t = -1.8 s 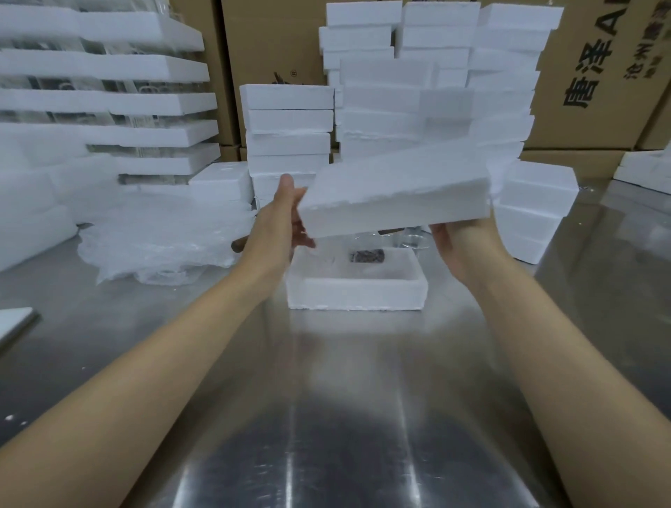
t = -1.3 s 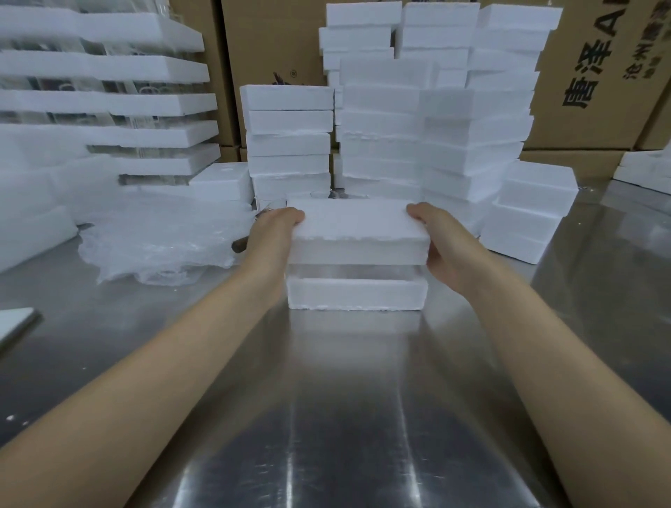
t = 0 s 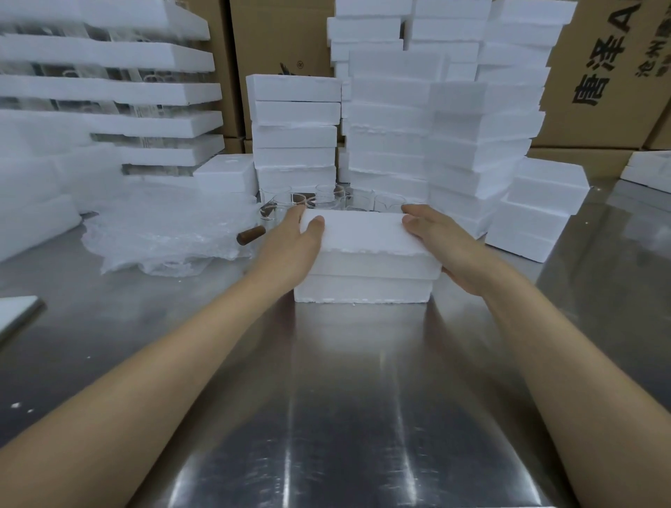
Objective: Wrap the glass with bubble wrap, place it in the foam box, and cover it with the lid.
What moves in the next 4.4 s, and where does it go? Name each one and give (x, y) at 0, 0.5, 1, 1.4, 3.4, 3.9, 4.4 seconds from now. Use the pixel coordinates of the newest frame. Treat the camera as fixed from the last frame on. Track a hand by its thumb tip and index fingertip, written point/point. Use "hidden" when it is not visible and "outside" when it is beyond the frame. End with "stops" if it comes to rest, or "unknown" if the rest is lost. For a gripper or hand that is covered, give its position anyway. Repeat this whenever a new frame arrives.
white foam lid: (367, 243) (364, 244) (362, 246) (361, 243) hidden (232, 130) (228, 131)
white foam box base: (362, 289) (362, 289) (359, 292) (361, 290) hidden (242, 158) (230, 160)
left hand: (316, 211)/(309, 202) (313, 204)/(317, 220) (320, 225)/(327, 230) (321, 219)/(324, 223) unknown
right hand: (405, 213)/(398, 202) (410, 216)/(398, 206) (404, 223)/(399, 213) (404, 224)/(400, 206) (368, 257)/(349, 249) (362, 256)/(343, 252) (376, 240)/(360, 236)

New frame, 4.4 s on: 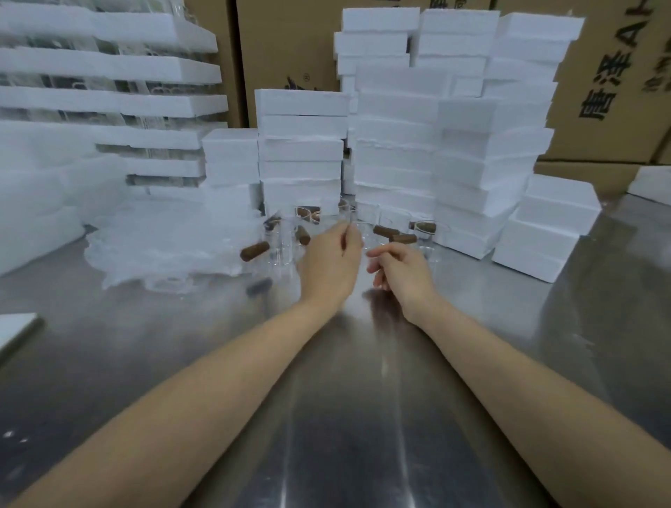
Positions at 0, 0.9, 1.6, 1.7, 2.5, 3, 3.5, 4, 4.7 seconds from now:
white foam box base: (558, 203) (557, 198) (642, 149) (647, 130) (390, 263) (382, 294) (378, 302) (374, 298) (355, 297)
white foam lid: (538, 238) (538, 238) (538, 238) (538, 238) (538, 238) (581, 232) (555, 228) outside (441, 299)
glass cup with wooden handle: (274, 246) (274, 246) (274, 246) (274, 246) (274, 246) (274, 246) (274, 246) (274, 246) (289, 252)
left hand: (348, 227)/(358, 245) (370, 271)/(361, 293) (371, 274)/(366, 291) (375, 265)/(377, 272) (380, 271)/(381, 261) (392, 261)/(355, 303) (364, 238)/(339, 291) (318, 225)/(341, 271) (270, 244)/(261, 234)
right hand: (384, 259)/(367, 255) (535, 219)/(573, 197) (567, 196)/(634, 212) (570, 188)/(651, 201) (515, 241)/(536, 207) (530, 249)/(576, 225) (565, 271)/(573, 236) outside (450, 242)/(454, 254)

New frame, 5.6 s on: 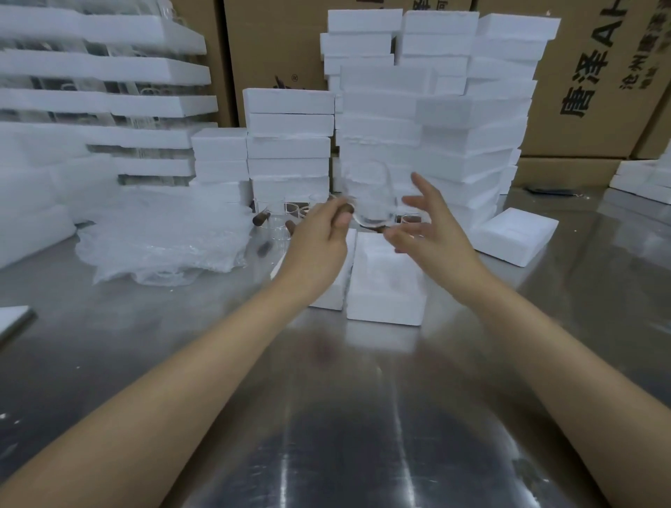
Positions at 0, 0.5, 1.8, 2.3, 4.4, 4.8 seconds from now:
glass cup with wooden handle: (367, 197) (390, 228) (381, 211) (389, 217) hidden (358, 205)
bubble wrap sheet: hidden (202, 225) (367, 220) (377, 210) (413, 235) (394, 226)
left hand: (342, 210)/(357, 209) (223, 233)/(201, 229) (353, 218)/(373, 225) (355, 205)/(366, 210) (353, 194)/(347, 183) (353, 204)/(346, 207)
right hand: (385, 228)/(407, 172) (377, 230)/(394, 204) (412, 184)/(405, 226) (401, 199)/(371, 223) unknown

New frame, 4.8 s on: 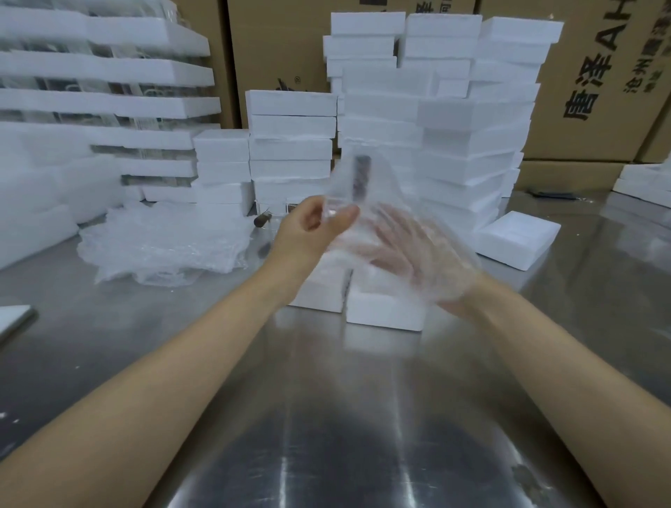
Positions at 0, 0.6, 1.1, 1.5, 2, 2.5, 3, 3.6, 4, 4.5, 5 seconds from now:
glass cup with wooden handle: (358, 207) (372, 218) (376, 213) (372, 219) (388, 216) (377, 219) (353, 222) (370, 222) (365, 233) (351, 233) (361, 225)
bubble wrap sheet: (393, 228) (407, 210) (395, 206) (392, 211) (388, 208) (377, 212) (354, 224) (370, 227) (365, 239) (354, 240) (362, 230)
left hand: (353, 206)/(346, 209) (379, 222)/(369, 214) (386, 223)/(373, 208) (390, 235)/(364, 214) (391, 226)/(379, 195) (389, 223)/(399, 242) (353, 236)/(363, 239) (364, 227)/(361, 199) (370, 220)/(375, 239) (352, 222)/(354, 247) (360, 226)/(347, 194)

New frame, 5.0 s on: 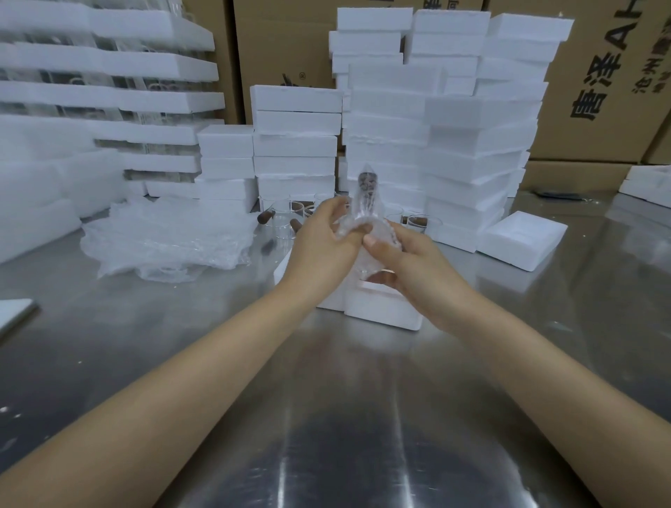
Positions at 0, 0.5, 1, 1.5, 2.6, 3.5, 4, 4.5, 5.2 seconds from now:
glass cup with wooden handle: (367, 222) (359, 215) (355, 208) (372, 211) (358, 229) (379, 258) (389, 244) (356, 233) (362, 234)
bubble wrap sheet: (368, 227) (358, 221) (352, 211) (370, 215) (357, 227) (379, 254) (389, 239) (356, 233) (363, 234)
left hand: (365, 223)/(353, 191) (343, 227)/(361, 214) (362, 244)/(383, 226) (364, 227)/(384, 226) (314, 218)/(343, 183) (364, 220)/(361, 189) (382, 229)/(382, 205) (349, 210)/(363, 219) (335, 230)/(352, 230)
right hand: (364, 236)/(348, 229) (353, 244)/(346, 215) (344, 245)/(357, 187) (357, 245)/(384, 199) (398, 226)/(381, 227) (385, 223)/(364, 213) (395, 219)/(384, 196) (347, 252)/(362, 185) (342, 271)/(372, 212)

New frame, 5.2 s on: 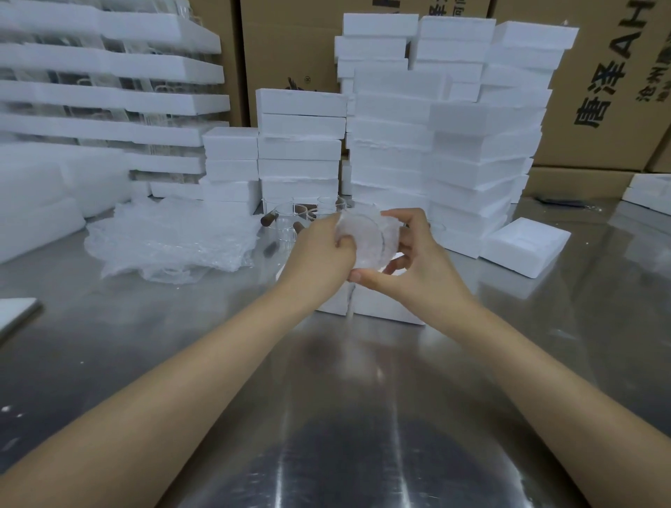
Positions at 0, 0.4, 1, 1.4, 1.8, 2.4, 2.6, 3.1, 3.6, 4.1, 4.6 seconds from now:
white foam box base: (332, 299) (332, 299) (332, 299) (332, 299) (332, 299) (332, 299) (332, 299) (332, 299) (327, 277) (336, 276) (370, 277)
white foam lid: (386, 299) (386, 299) (386, 299) (386, 299) (386, 299) (386, 299) (394, 280) (410, 270) (410, 270) (411, 296) (457, 167)
glass cup with wooden handle: (366, 239) (381, 221) (366, 237) (383, 232) (383, 235) (373, 245) (332, 223) (321, 247) (322, 251) (328, 246) (328, 246)
bubble wrap sheet: (367, 239) (385, 221) (367, 244) (383, 237) (383, 240) (373, 251) (333, 229) (320, 252) (320, 255) (325, 249) (325, 249)
left hand: (339, 234)/(355, 235) (379, 220)/(309, 155) (365, 228)/(376, 247) (384, 224)/(382, 215) (382, 226)/(383, 230) (364, 227)/(357, 254) (319, 204)/(322, 226) (316, 242)/(313, 248) (317, 234)/(319, 234) (327, 293)/(306, 210) (335, 284)/(323, 250)
right hand: (346, 275)/(377, 217) (398, 224)/(389, 212) (379, 230)/(360, 218) (390, 226)/(390, 225) (386, 228)/(388, 221) (388, 221)/(383, 223) (379, 267)/(356, 256) (341, 313)/(327, 317) (339, 308)/(320, 308) (371, 277)/(366, 261) (535, 156)/(526, 149)

